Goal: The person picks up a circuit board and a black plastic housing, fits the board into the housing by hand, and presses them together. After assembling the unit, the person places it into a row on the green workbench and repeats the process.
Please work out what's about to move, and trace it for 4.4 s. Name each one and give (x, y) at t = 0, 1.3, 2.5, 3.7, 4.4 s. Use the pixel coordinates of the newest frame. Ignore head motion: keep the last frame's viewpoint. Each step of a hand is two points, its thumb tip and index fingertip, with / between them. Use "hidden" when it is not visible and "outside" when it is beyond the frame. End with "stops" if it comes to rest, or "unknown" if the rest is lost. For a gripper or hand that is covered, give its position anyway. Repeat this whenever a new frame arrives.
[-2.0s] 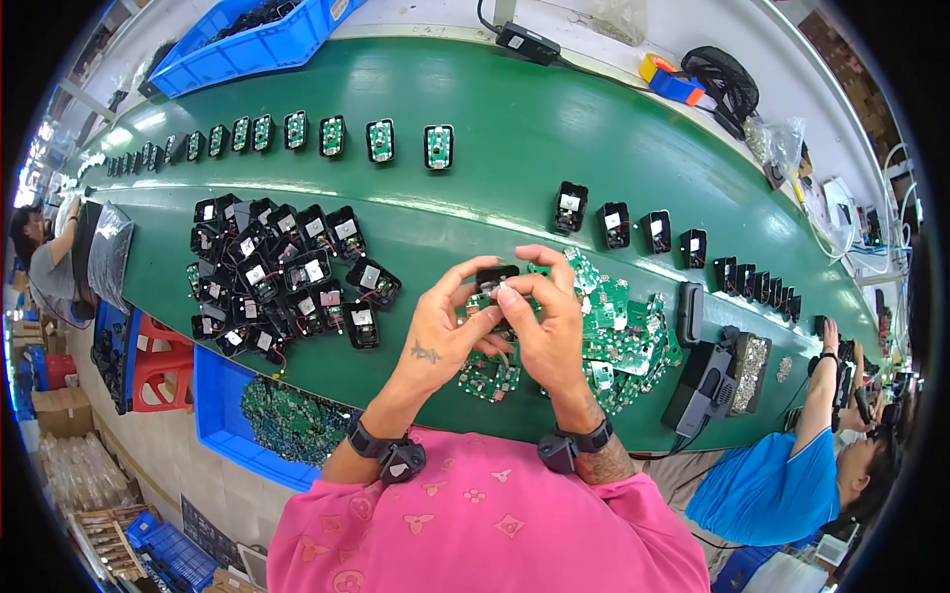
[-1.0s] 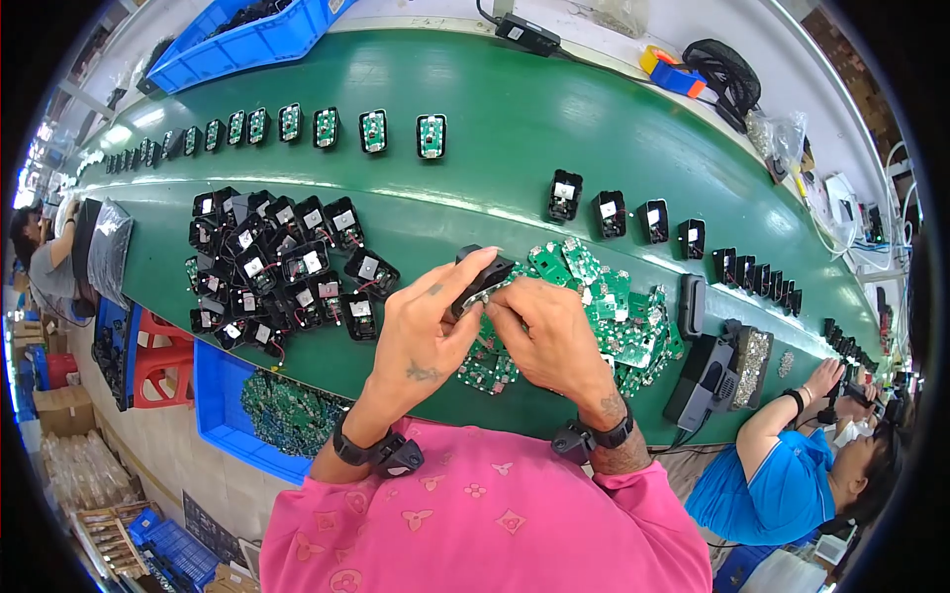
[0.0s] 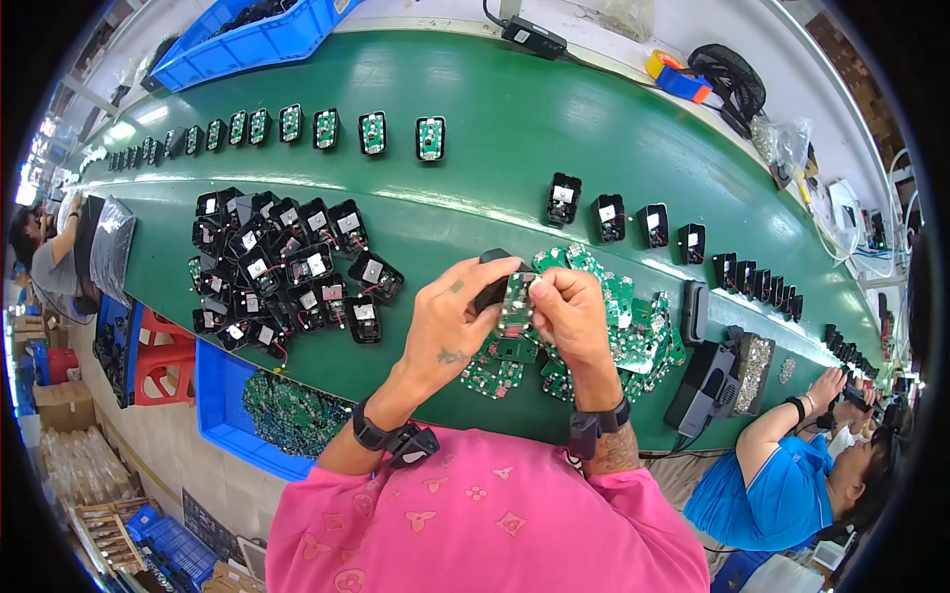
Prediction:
black plastic housing: (494, 279) (500, 278) (476, 153) (461, 148) (461, 148)
green circuit board: (517, 302) (501, 277) (477, 151) (461, 147) (461, 147)
black plastic housing: (563, 199) (563, 199) (563, 199) (561, 286) (555, 285)
left hand: (496, 309)/(511, 259) (491, 269)/(497, 245) (472, 143)/(467, 131) (522, 314)/(541, 306) (527, 323)/(532, 264)
right hand: (530, 283)/(532, 305) (509, 280)/(516, 236) (495, 357)/(472, 327) (563, 309)/(549, 297) (544, 313)/(550, 297)

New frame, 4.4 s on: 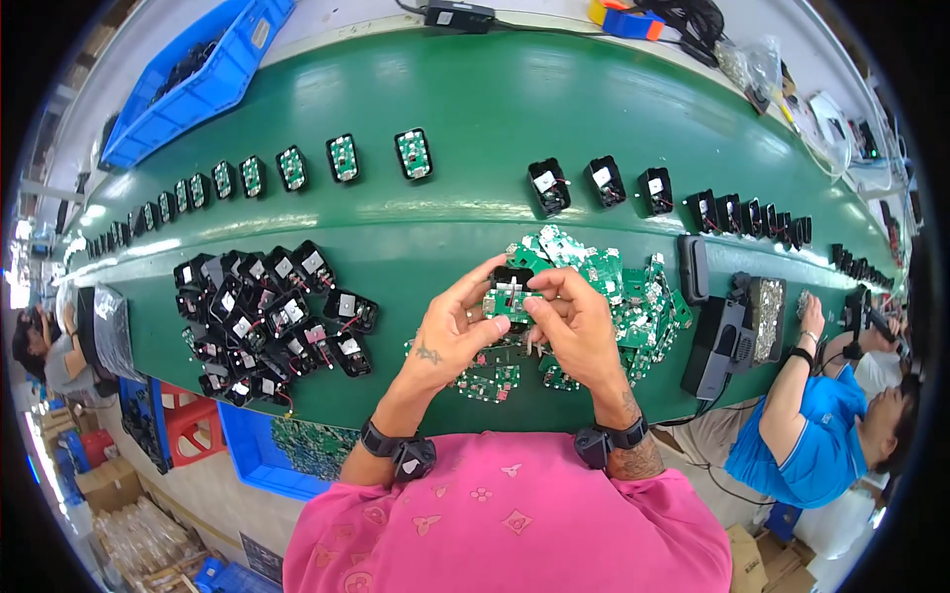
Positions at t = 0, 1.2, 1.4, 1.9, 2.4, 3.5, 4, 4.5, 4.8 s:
black plastic housing: (511, 288) (480, 283) (495, 288) (484, 276) (486, 288) (490, 286) (490, 284) (488, 286) (479, 232)
green circuit board: (509, 302) (489, 297) (491, 301) (495, 293) (500, 305) (501, 320) (493, 307) (488, 284) (479, 230)
left hand: (508, 324)/(502, 259) (476, 311)/(476, 257) (489, 325)/(492, 268) (479, 318)/(471, 257) (477, 331)/(480, 270) (474, 322)/(477, 264) (459, 309)/(463, 255) (475, 286)/(475, 257) (458, 221)/(454, 201)
right hand: (526, 308)/(530, 290) (508, 327)/(510, 320) (506, 303)/(493, 293) (504, 312)/(511, 310) (509, 326)/(516, 325) (503, 302)/(515, 325) (493, 299)/(510, 318) (490, 284)/(487, 246) (504, 245)/(505, 212)

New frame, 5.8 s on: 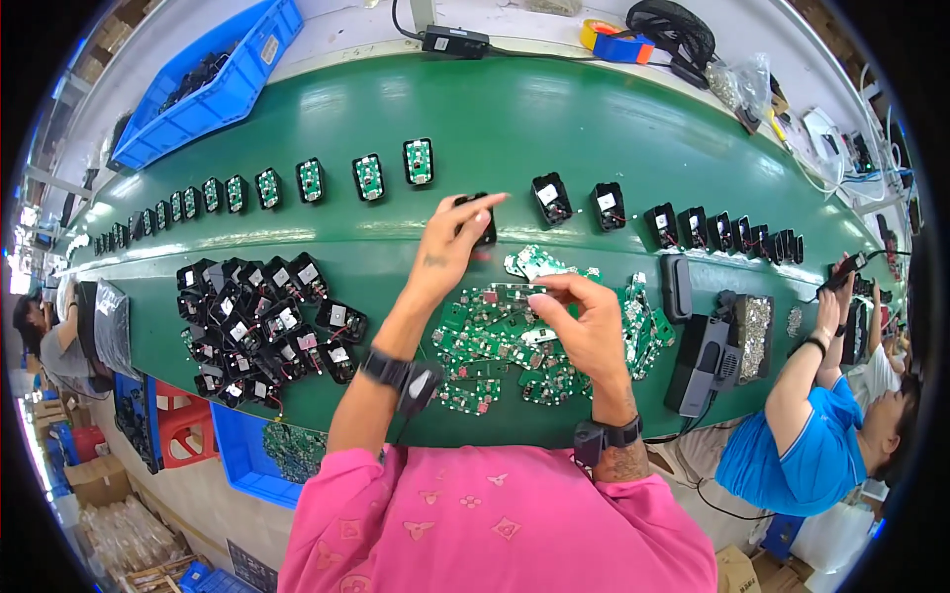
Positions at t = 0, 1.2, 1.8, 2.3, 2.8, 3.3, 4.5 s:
black plastic housing: (478, 219) (467, 300) (426, 282) (422, 291) (427, 291) (449, 301) (453, 303)
green circuit board: (520, 292) (465, 317) (452, 304) (448, 315) (454, 311) (467, 305) (458, 301)
left hand: (491, 217)/(501, 195) (487, 324)/(483, 271) (453, 313)/(448, 253) (452, 327)/(449, 263) (448, 324)/(459, 277) (461, 334)/(457, 274) (459, 300)/(460, 267)
right hand: (539, 297)/(534, 286) (487, 318)/(480, 305) (478, 319)/(486, 321) (479, 332)/(486, 334) (470, 330)/(480, 330) (489, 307)/(492, 306) (482, 304)/(506, 319)

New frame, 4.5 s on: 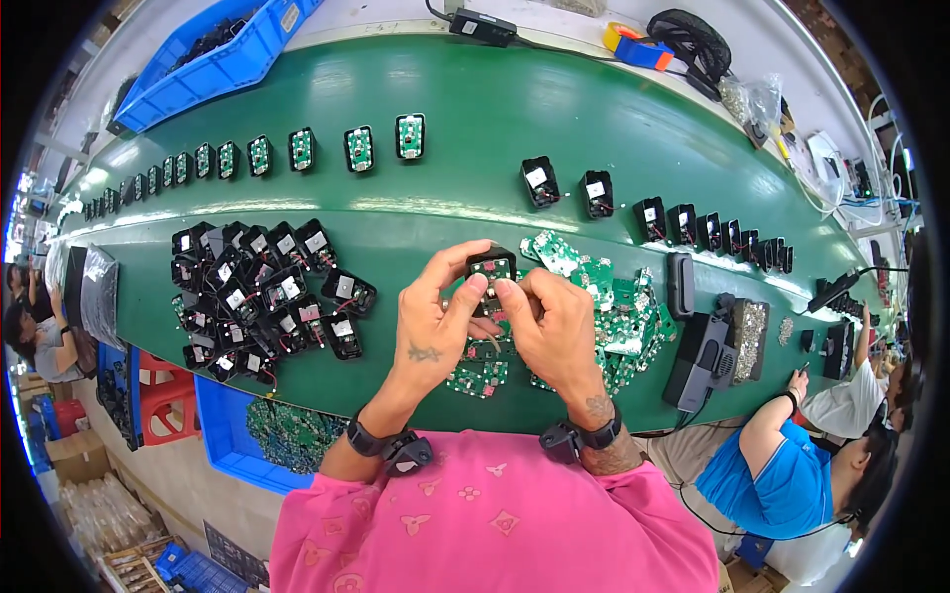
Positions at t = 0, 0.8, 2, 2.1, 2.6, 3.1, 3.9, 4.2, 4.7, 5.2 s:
black plastic housing: (490, 280) (472, 257) (498, 280) (499, 279) (502, 268) (459, 146) (430, 143) stops
green circuit board: (490, 279) (489, 282) (498, 277) (498, 276) (502, 265) (459, 145) (430, 142) stops
black plastic housing: (539, 181) (539, 181) (539, 181) (539, 181) (539, 181) (539, 181) (506, 229) (492, 276) (479, 291) (482, 300)
green circuit board: hidden hidden hidden hidden hidden hidden (547, 277) (513, 289) (490, 299) (485, 301)
left hand: (484, 279)/(485, 247) (496, 296)/(468, 238) (482, 276)/(484, 247) (486, 273)/(488, 247) (488, 259)/(488, 232) (452, 141)/(443, 115) (487, 236)/(500, 227) (488, 296)/(496, 280) (490, 314)/(481, 245) (494, 306)/(491, 261)
right hand: (504, 285)/(525, 302) (509, 285)/(505, 285) (504, 279)/(511, 250) (503, 281)/(508, 238) (502, 260)/(502, 228) (513, 299)/(518, 279) (547, 289)/(549, 254) (522, 300)/(516, 270) (502, 312)/(515, 277) (501, 300)/(499, 281)

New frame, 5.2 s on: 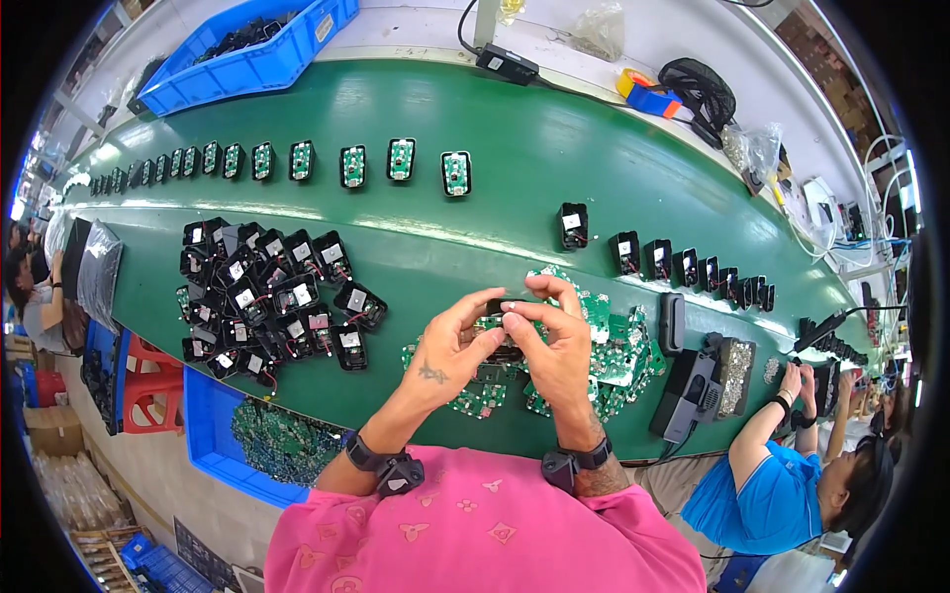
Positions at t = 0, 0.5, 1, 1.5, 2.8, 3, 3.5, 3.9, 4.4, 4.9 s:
black plastic housing: (503, 317) (493, 290) (498, 293) (499, 296) (509, 296) (502, 298) (493, 297) (493, 294) (503, 286) (471, 183)
green circuit board: (491, 325) (497, 309) (499, 315) (501, 318) (500, 327) (500, 320) (493, 295) (494, 293) (501, 288) (470, 182)
left hand: (500, 330)/(499, 288) (485, 315)/(485, 266) (484, 321)/(494, 276) (482, 326)/(500, 286) (477, 317)/(503, 271) (474, 318)/(495, 269) (484, 292)/(486, 269) (479, 286)/(483, 264) (488, 277)/(492, 257) (473, 175)/(470, 149)
right hand: (506, 325)/(506, 308) (506, 328)/(512, 323) (499, 337)/(507, 335) (498, 339)/(506, 339) (506, 320)/(508, 340) (508, 311)/(513, 328) (501, 300)/(507, 264) (498, 292)/(497, 257) (503, 279)/(503, 249) (558, 295)/(573, 278)

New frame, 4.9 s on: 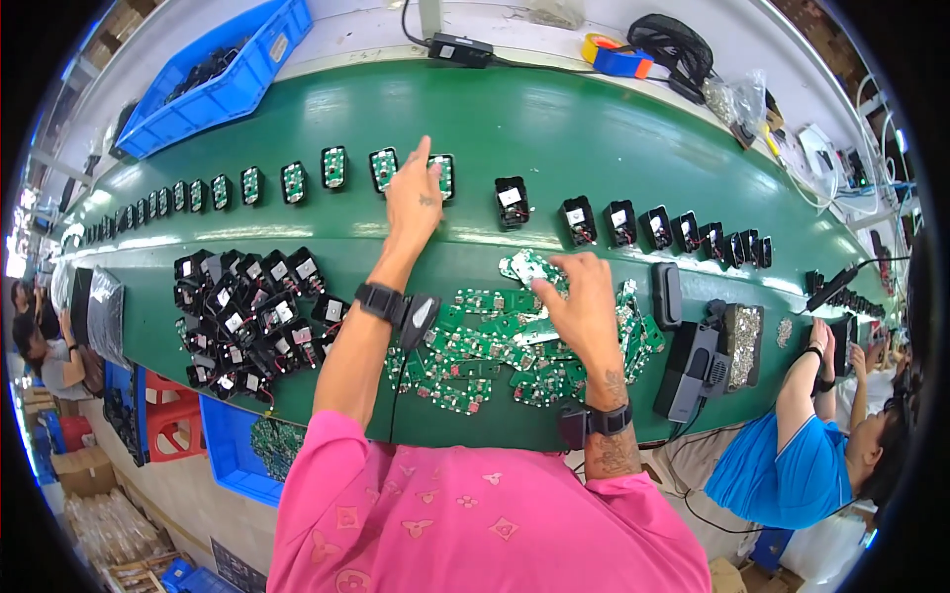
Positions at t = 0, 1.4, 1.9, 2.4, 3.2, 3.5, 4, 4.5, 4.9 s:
black plastic housing: (439, 178) (403, 180) stops
green circuit board: (439, 176) (404, 179) stops
black plastic housing: (512, 202) (460, 279) (469, 289) (463, 286) (450, 318) (451, 312) (457, 306) (469, 299) (471, 297)
green circuit board: hidden (472, 302) (466, 305) (474, 299) (466, 330) (467, 328) (462, 320) (479, 313) (477, 323)
left hand: (440, 170)/(434, 143) (474, 322)/(463, 253) (474, 316)/(468, 266) (467, 316)/(459, 268) (450, 347)/(452, 284) (452, 347)/(455, 282) (461, 345)/(460, 281) (465, 334)/(468, 279) (463, 321)/(474, 273)
right hand: (540, 281)/(555, 261) (482, 299)/(492, 283) (475, 307)/(474, 288) (481, 311)/(488, 305) (480, 345)/(490, 344) (480, 342)/(488, 341) (479, 317)/(490, 315) (474, 325)/(481, 326) (481, 318)/(493, 334)

